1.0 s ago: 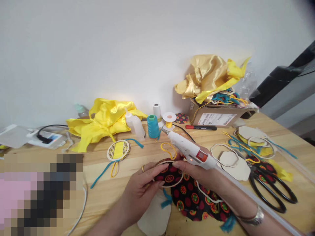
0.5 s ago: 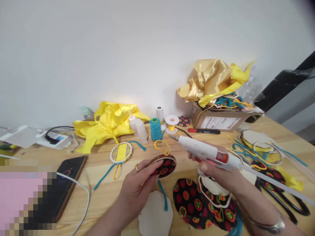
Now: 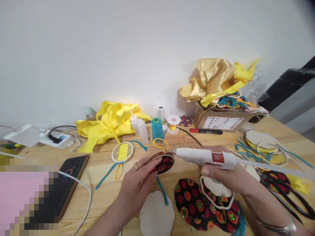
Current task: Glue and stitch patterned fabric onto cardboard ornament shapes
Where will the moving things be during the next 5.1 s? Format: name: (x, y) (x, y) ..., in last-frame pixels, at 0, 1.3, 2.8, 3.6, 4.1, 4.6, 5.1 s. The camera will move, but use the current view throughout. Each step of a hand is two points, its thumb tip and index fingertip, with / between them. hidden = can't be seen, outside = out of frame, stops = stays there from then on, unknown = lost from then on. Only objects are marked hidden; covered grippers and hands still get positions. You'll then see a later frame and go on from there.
white hot glue gun: (207, 157) (204, 158) (205, 150) (203, 151) (200, 152) (209, 145) (194, 157)
round ornament with black patterned fabric: (161, 164) (162, 165) (163, 165) (163, 165) (164, 165) (169, 172) (171, 177)
left hand: (155, 171)/(165, 159) (156, 172)/(166, 160) (156, 173)/(166, 161) (157, 173)/(166, 161) (157, 173)/(168, 162) (161, 177)/(172, 167) (162, 182)/(178, 173)
right hand: (197, 171)/(207, 171) (196, 172)/(202, 172) (202, 152)/(203, 170) (199, 153)/(203, 171) (196, 155)/(200, 173) (196, 159)/(194, 153) (180, 173)/(181, 163)

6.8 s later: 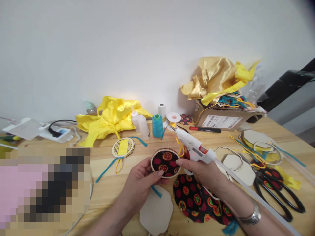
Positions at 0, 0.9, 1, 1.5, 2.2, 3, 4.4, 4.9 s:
white hot glue gun: (196, 146) (216, 135) (219, 134) (215, 163) (210, 163) (206, 167) (206, 180) (208, 175)
round ornament with black patterned fabric: (165, 163) (162, 163) stops
left hand: (165, 170)/(165, 159) (159, 167)/(160, 160) (157, 166)/(158, 158) (153, 162)/(155, 157) (154, 164)/(157, 158) (155, 165)/(158, 159) (155, 167)/(161, 160) (156, 164)/(159, 157)
right hand: (177, 160)/(179, 157) (223, 143)/(203, 147) (230, 142)/(206, 147) (212, 180)/(206, 177) (202, 177)/(208, 177) (198, 184)/(204, 180) (192, 192)/(205, 178) (193, 185)/(206, 175)

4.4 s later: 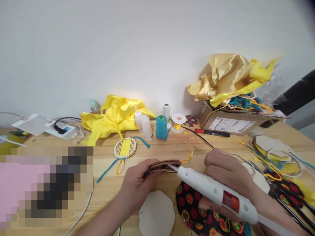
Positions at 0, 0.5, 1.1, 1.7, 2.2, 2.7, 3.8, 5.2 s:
white hot glue gun: (215, 191) (217, 186) (216, 187) (220, 183) (222, 176) (210, 179) (209, 178) (215, 170)
round ornament with black patterned fabric: (164, 167) (163, 165) (163, 166) (162, 164) (173, 177) (174, 180) (175, 180) (178, 181)
left hand: (158, 171)/(164, 164) (159, 168)/(162, 160) (160, 170)/(163, 162) (159, 168)/(161, 159) (168, 179)/(174, 172) (169, 182)/(177, 180) (169, 183)/(175, 177) (176, 192)/(177, 175)
right hand: (199, 205)/(213, 189) (200, 196)/(215, 186) (199, 199)/(216, 189) (204, 195)/(219, 186) (194, 189)/(192, 162) (188, 184)/(192, 174) (189, 189)/(193, 175) (190, 175)/(193, 167)

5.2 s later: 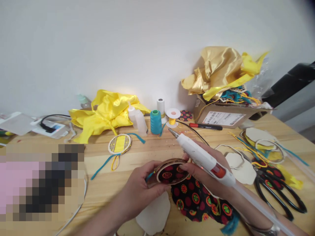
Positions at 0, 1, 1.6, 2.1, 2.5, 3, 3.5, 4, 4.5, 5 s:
white hot glue gun: (207, 160) (200, 156) (201, 149) (198, 154) (199, 152) (199, 154) (217, 155) (210, 170) (206, 173) (199, 179)
round ornament with black patterned fabric: (172, 172) (165, 161) (171, 171) (171, 174) (171, 169) (168, 169) (150, 156) (150, 156) (151, 155) (150, 152)
left hand: (170, 183)/(171, 167) (156, 161)/(156, 156) (162, 168)/(163, 162) (162, 169)/(165, 162) (165, 172)/(166, 157) (161, 168)/(164, 161) (147, 156)/(149, 148) (146, 155)/(148, 147) (147, 154)/(149, 145) (146, 153)/(148, 146)
right hand: (183, 166)/(186, 158) (179, 165)/(182, 157) (183, 158)/(183, 155) (182, 163)/(184, 162) (181, 160)/(186, 159) (179, 164)/(183, 159) (208, 168)/(203, 167) (202, 190)/(208, 184) (191, 189)/(204, 181) (185, 188)/(200, 174)

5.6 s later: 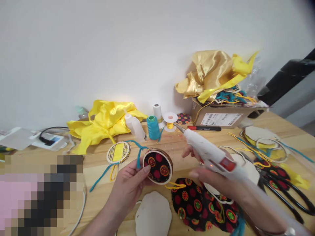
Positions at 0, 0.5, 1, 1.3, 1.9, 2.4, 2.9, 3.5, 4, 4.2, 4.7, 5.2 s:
white hot glue gun: (214, 155) (200, 165) (201, 165) (200, 161) (189, 150) (193, 153) (191, 152) (190, 152) (188, 151) (188, 148) (190, 155) (188, 151)
round ornament with black patterned fabric: (157, 166) (164, 174) (165, 174) (165, 174) (159, 173) (161, 173) (161, 172) (160, 172) (160, 173) (162, 175) (167, 183) (167, 182)
left hand: (152, 167)/(154, 161) (157, 173)/(160, 164) (157, 175)/(161, 163) (157, 176)/(161, 163) (152, 173)/(157, 162) (155, 173)/(160, 163) (154, 172)/(159, 162) (154, 173)/(158, 161) (152, 172)/(157, 165) (155, 174)/(161, 164) (160, 181)/(167, 174) (161, 182)/(167, 170)
right hand: (190, 175)/(188, 160) (181, 174)/(183, 170) (181, 172)/(183, 169) (181, 171)/(183, 168) (173, 168)/(175, 164) (175, 167)/(177, 163) (175, 167)/(177, 163) (174, 168)/(176, 164) (172, 165)/(175, 163) (172, 164)/(174, 161) (173, 170)/(176, 166) (173, 166)/(177, 164)

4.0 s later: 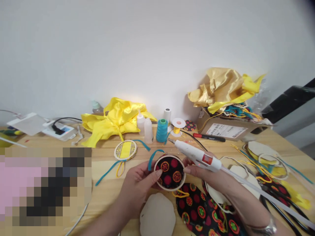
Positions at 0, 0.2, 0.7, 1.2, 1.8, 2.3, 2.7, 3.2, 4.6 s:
white hot glue gun: (198, 155) (199, 152) (200, 159) (198, 155) (203, 149) (203, 148) (209, 147) (214, 145) (209, 147)
round ornament with black patterned fabric: (170, 172) (172, 175) (176, 183) (176, 182) (178, 172) (176, 168) (174, 163) (139, 137) hidden
left hand: (164, 171)/(167, 165) (166, 173)/(170, 165) (170, 181)/(177, 175) (170, 181)/(175, 172) (173, 181)/(173, 175) (168, 177)/(171, 169) (159, 175)/(163, 165) (134, 146)/(133, 142) unknown
right hand: (183, 167)/(185, 166) (184, 165)/(184, 163) (184, 172)/(185, 168) (183, 168)/(186, 167) (186, 158)/(189, 160) (186, 158)/(188, 159) (192, 154)/(187, 147) (200, 148)/(194, 147) (197, 151)/(190, 151)

